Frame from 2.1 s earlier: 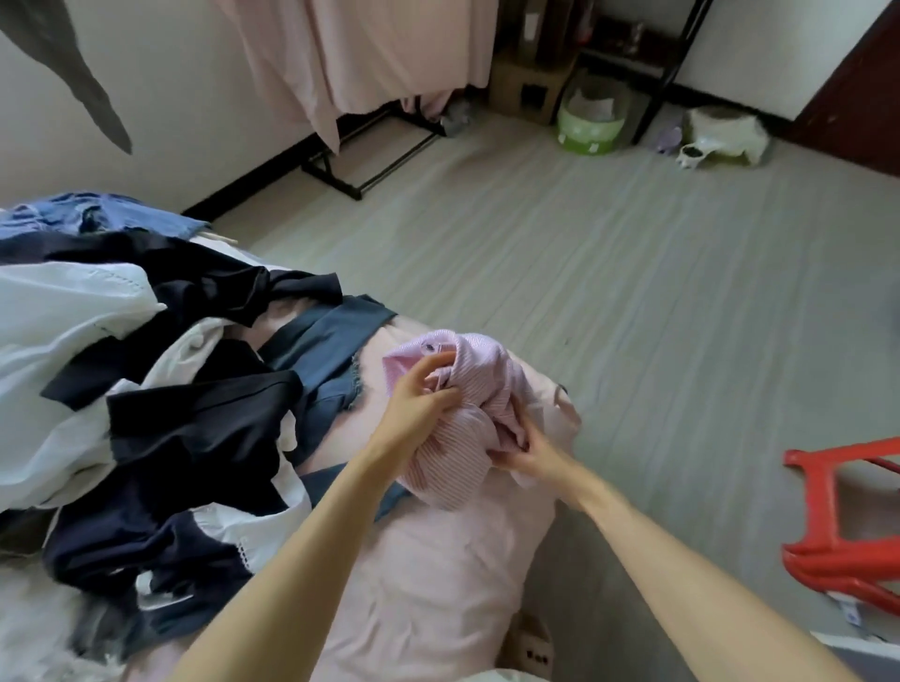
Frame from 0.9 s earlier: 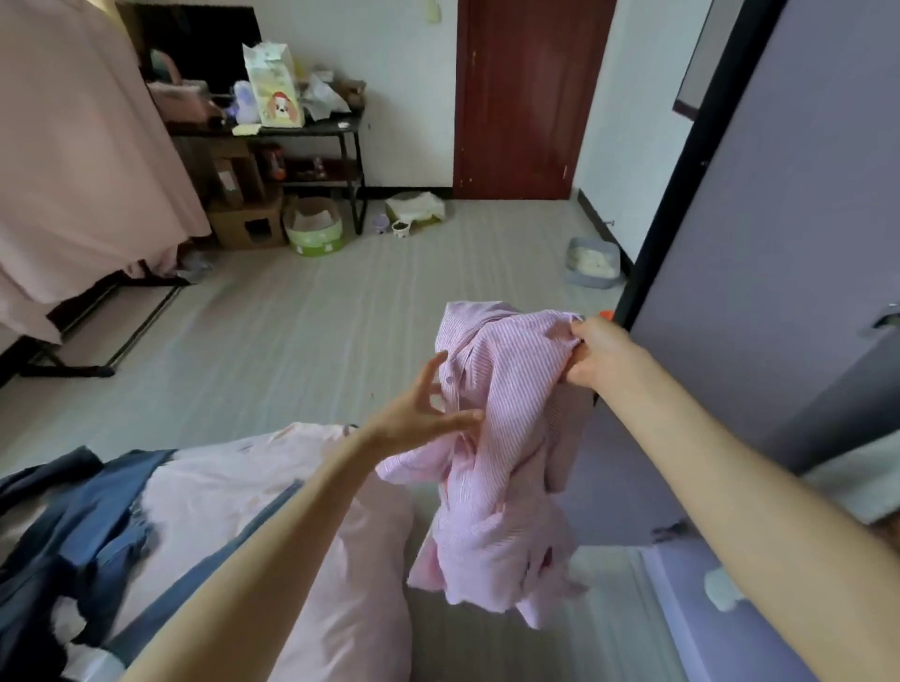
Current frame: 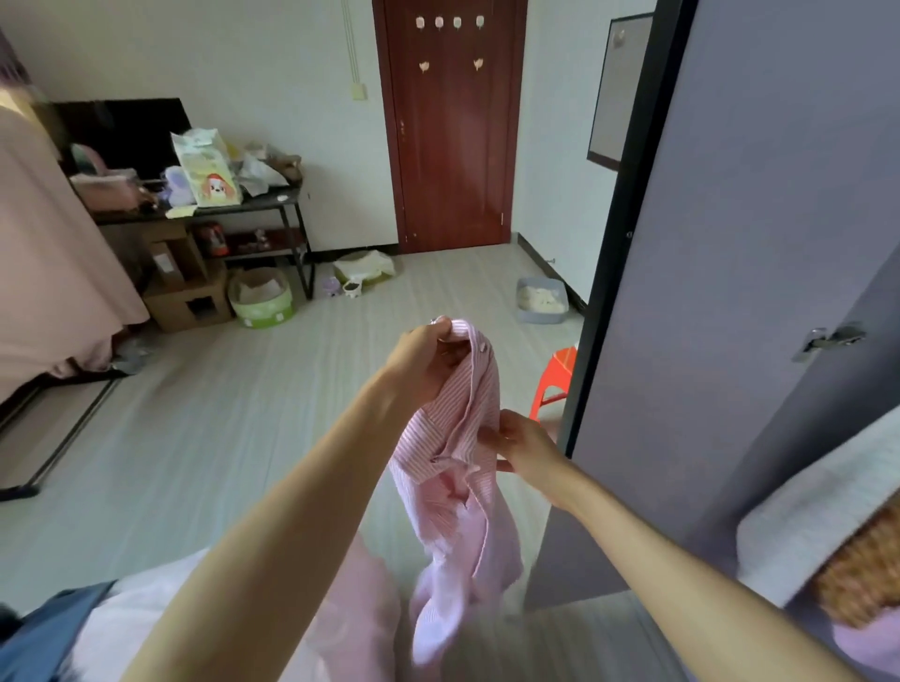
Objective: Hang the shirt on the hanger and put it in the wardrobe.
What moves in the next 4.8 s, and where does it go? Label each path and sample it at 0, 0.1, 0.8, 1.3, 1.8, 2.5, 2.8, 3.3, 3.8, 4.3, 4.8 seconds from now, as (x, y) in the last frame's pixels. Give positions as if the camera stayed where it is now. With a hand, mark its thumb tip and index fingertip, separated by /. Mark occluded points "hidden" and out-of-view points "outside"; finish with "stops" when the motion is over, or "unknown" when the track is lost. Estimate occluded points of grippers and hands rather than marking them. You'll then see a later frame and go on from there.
pink striped shirt: (453, 471) (446, 464) (483, 458) (489, 504) (491, 545) (621, 534) (730, 520) outside outside outside (875, 504)
left hand: (451, 323)/(462, 333) (440, 321)/(453, 329) (461, 422)/(452, 428) (458, 400)/(485, 393) (479, 508)/(500, 486) (584, 419)/(576, 434) (720, 352)/(728, 373) (874, 249)/(875, 278) outside outside outside
right hand: (471, 432)/(472, 432) (480, 405)/(477, 416) (534, 277)/(516, 281) (592, 450)/(590, 470) (539, 437)/(529, 431) (704, 399)/(674, 388) (849, 427)/(865, 402) outside outside outside outside

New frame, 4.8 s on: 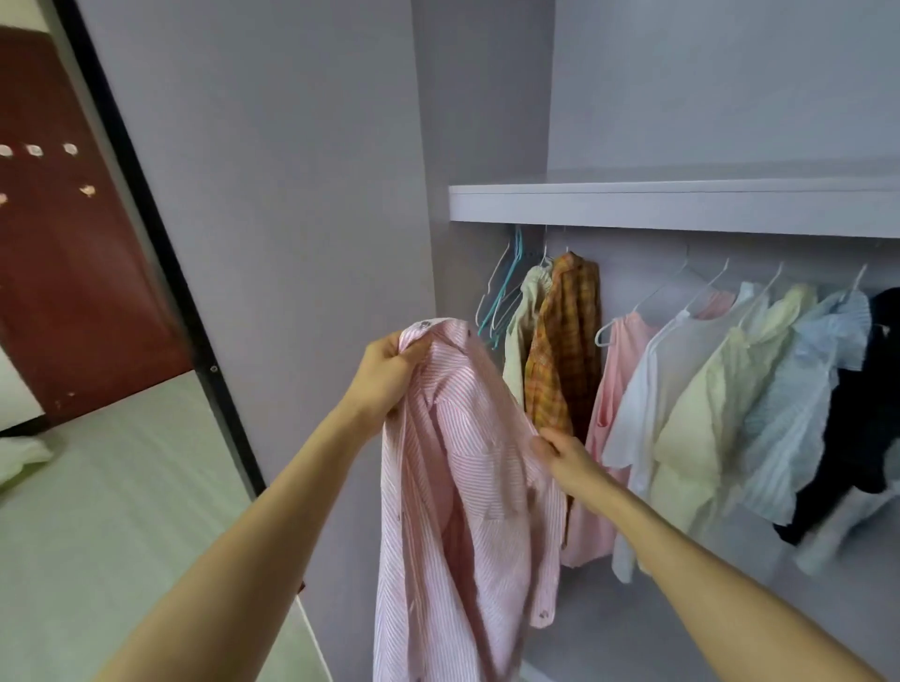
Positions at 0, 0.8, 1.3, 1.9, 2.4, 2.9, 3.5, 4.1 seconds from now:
pink striped shirt: (461, 499) (567, 498) (460, 449) (432, 411) (438, 412) (442, 419) (448, 441) (478, 473)
teal hanger: (502, 288) (502, 288) (502, 288) (498, 288) (510, 284) (523, 281) (526, 307) (553, 338)
left hand: (427, 338)/(437, 354) (491, 371)/(492, 372) (431, 329)/(434, 328) (432, 340)/(440, 339) (432, 350)/(441, 341) (444, 333)/(452, 330) (450, 352)/(458, 349) (477, 378)/(483, 375)
right hand: (530, 441)/(528, 458) (536, 386)/(543, 385) (512, 378)/(505, 384) (480, 313)/(498, 311) (498, 301)/(511, 299) (519, 288)/(522, 294) (529, 322)/(525, 328) (568, 390)/(559, 388)

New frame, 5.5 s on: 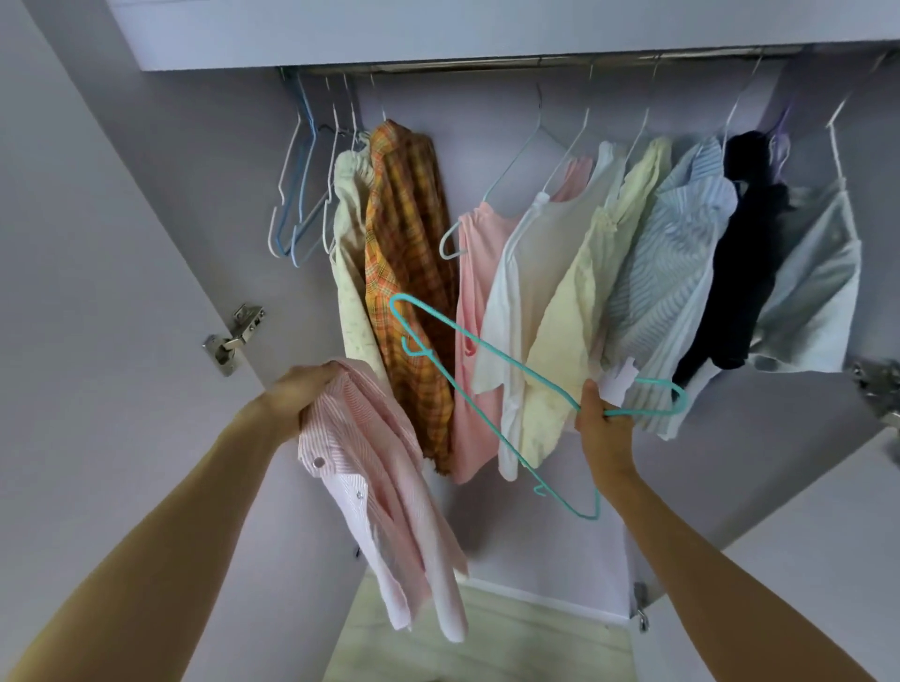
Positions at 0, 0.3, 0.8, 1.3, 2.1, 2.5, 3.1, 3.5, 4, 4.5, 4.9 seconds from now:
pink striped shirt: (380, 485) (369, 482) (334, 495) (343, 486) (338, 475) (347, 463) (349, 460) (353, 460) (362, 443) (396, 425) (396, 410)
teal hanger: (527, 401) (497, 435) (487, 427) (458, 411) (414, 334) (421, 330) (428, 384) (397, 386) (414, 368) (420, 344) (404, 306)
left hand: (340, 368)/(347, 381) (319, 345)/(324, 355) (264, 335)/(291, 318) (356, 386)/(369, 355) (309, 306)/(307, 329) (303, 293)/(296, 312) (324, 305)/(310, 318) (295, 306)/(293, 322) (290, 283)/(302, 322) (328, 310)/(318, 329) (321, 263)/(282, 297)
right hand: (583, 383)/(593, 421) (535, 394)/(549, 428) (472, 364)/(494, 399) (455, 355)/(458, 400) (414, 409)/(405, 405) (392, 402)/(370, 395) (374, 369)/(377, 350) (377, 355)/(385, 362) (390, 341)/(390, 320) (504, 311)/(495, 295) (544, 323)/(524, 301)

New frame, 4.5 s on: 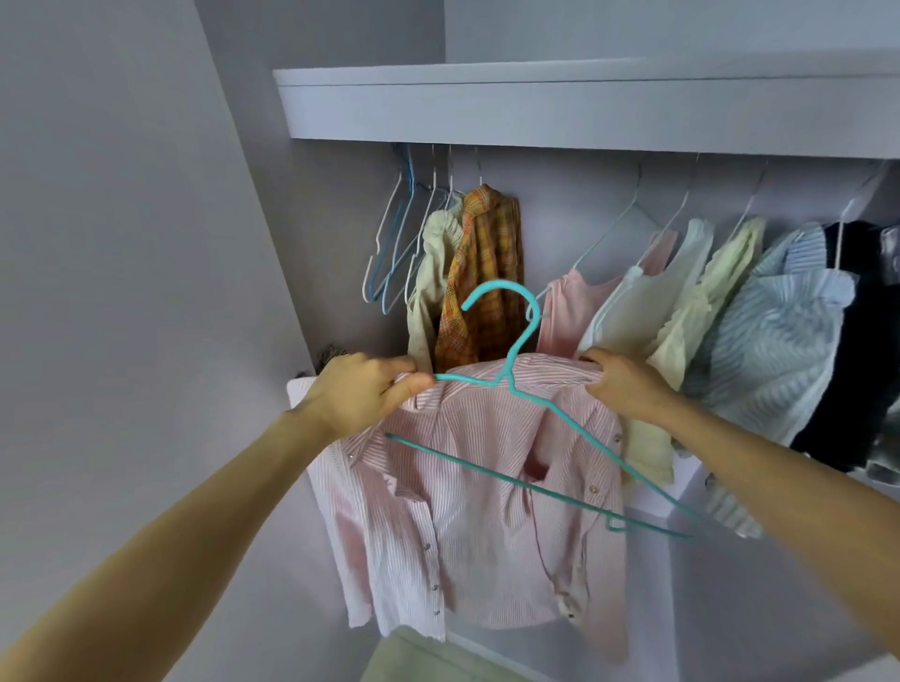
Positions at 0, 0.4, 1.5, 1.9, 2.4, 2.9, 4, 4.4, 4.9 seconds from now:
pink striped shirt: (471, 492) (473, 476) (431, 513) (457, 503) (446, 505) (455, 507) (476, 487) (505, 495) (475, 491)
teal hanger: (513, 415) (506, 377) (470, 381) (476, 358) (469, 375) (475, 385) (519, 376) (518, 355) (457, 342)
left hand: (432, 374)/(408, 385) (436, 329)/(385, 353) (397, 345)/(368, 350) (417, 339)/(395, 345) (394, 367)/(381, 370) (398, 367)/(385, 366) (419, 332)/(411, 346) (456, 358)/(458, 338) (392, 339)/(387, 350)
right hand: (587, 383)/(577, 364) (627, 400)/(605, 373) (599, 452)/(602, 444) (549, 421)/(558, 376) (557, 476)/(574, 498) (526, 398)/(508, 402) (545, 372)/(539, 356) (543, 351)/(542, 335) (599, 406)/(616, 420)

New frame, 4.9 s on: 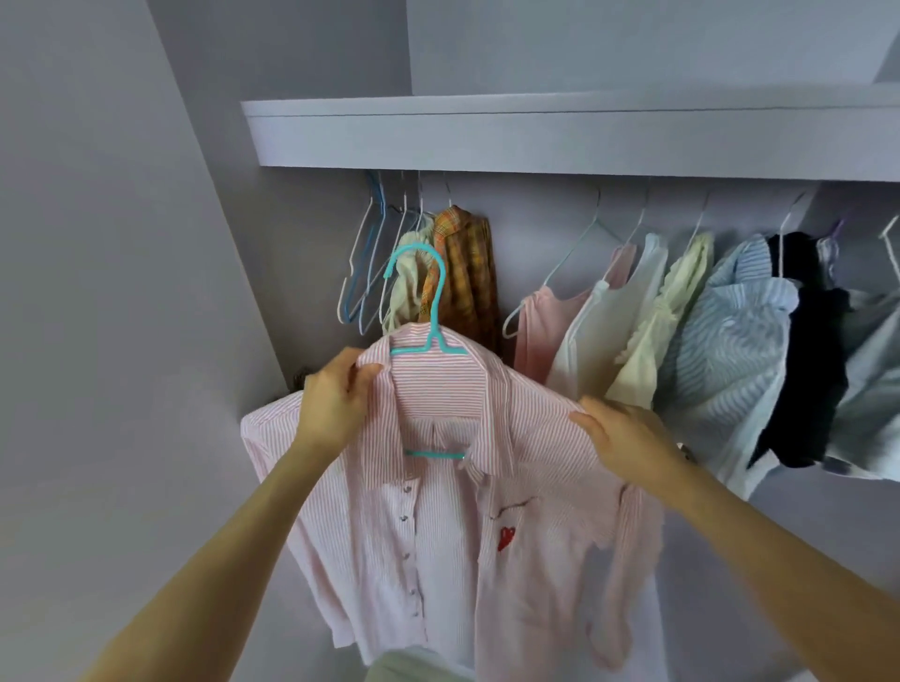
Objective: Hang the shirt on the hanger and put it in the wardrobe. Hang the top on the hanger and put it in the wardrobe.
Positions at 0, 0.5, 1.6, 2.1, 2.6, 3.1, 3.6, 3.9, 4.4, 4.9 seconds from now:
pink striped shirt: (457, 506) (529, 557) (576, 531) (462, 494) (438, 449) (440, 445) (458, 382) (471, 373) (425, 400) (417, 546)
teal hanger: (433, 359) (492, 401) (522, 364) (423, 323) (444, 266) (434, 250) (457, 202) (465, 212) stops
orange plaid shirt: (464, 274) (464, 274) (468, 297) (442, 317) (451, 295) (451, 334) (453, 353) (455, 360) stops
cream dotted garment: (408, 278) (408, 278) (449, 405) (361, 387) (350, 381) (362, 385) (374, 385) (374, 381) (365, 392) (360, 503)
left hand: (369, 359)/(364, 369) (453, 402)/(449, 382) (442, 360)/(475, 325) (379, 368)/(381, 355) (391, 346)/(405, 334) (403, 325)/(417, 278) (420, 324)/(427, 291) (414, 324)/(423, 291) (380, 403)/(389, 380) outside
right hand: (573, 415)/(590, 428) (570, 463)/(603, 485) (559, 446)/(572, 469) (505, 398)/(508, 418) (481, 344)/(486, 355) (463, 322)/(472, 332) (477, 263)/(483, 273) (484, 279)/(494, 286) (425, 389)/(423, 375) outside

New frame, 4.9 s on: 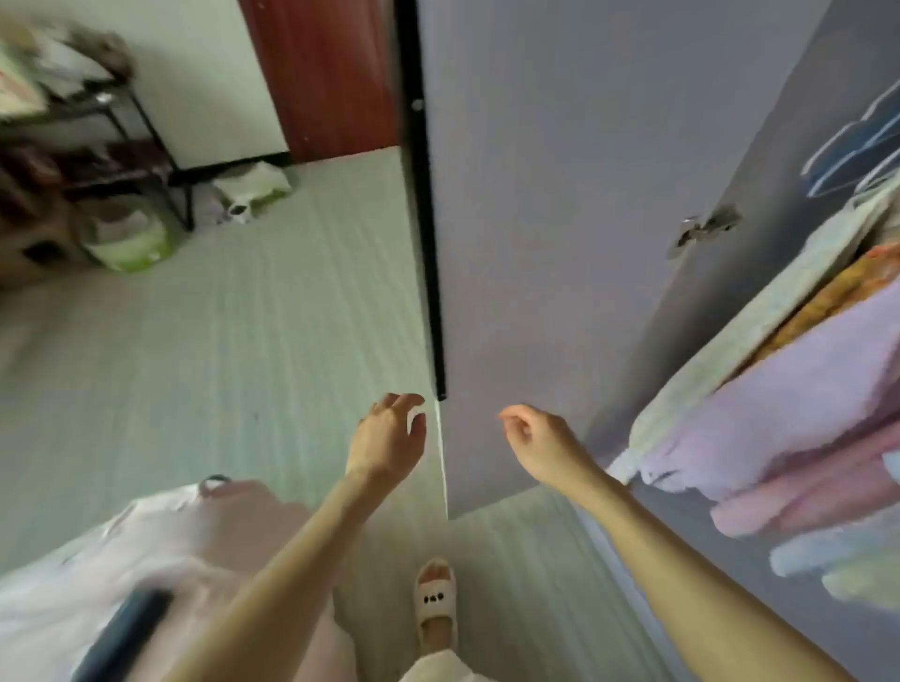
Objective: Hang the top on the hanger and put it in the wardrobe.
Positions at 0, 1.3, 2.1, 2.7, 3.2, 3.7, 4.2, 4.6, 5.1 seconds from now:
navy top with white collar: hidden outside outside outside (268, 504) (545, 436) (700, 311) (805, 179) (822, 163)
white wire hanger: outside outside outside outside outside outside outside (898, 136) outside
left hand: (417, 413)/(420, 396) outside outside outside (239, 440)/(243, 437) (518, 291)/(524, 305) (718, 155)/(694, 178) (785, 78)/(768, 92) (773, 92)/(760, 105)
right hand: (509, 422)/(498, 418) outside outside (73, 537)/(15, 574) (387, 375)/(328, 369) (699, 352)/(699, 320) outside/(845, 251) (896, 132)/(890, 131) outside

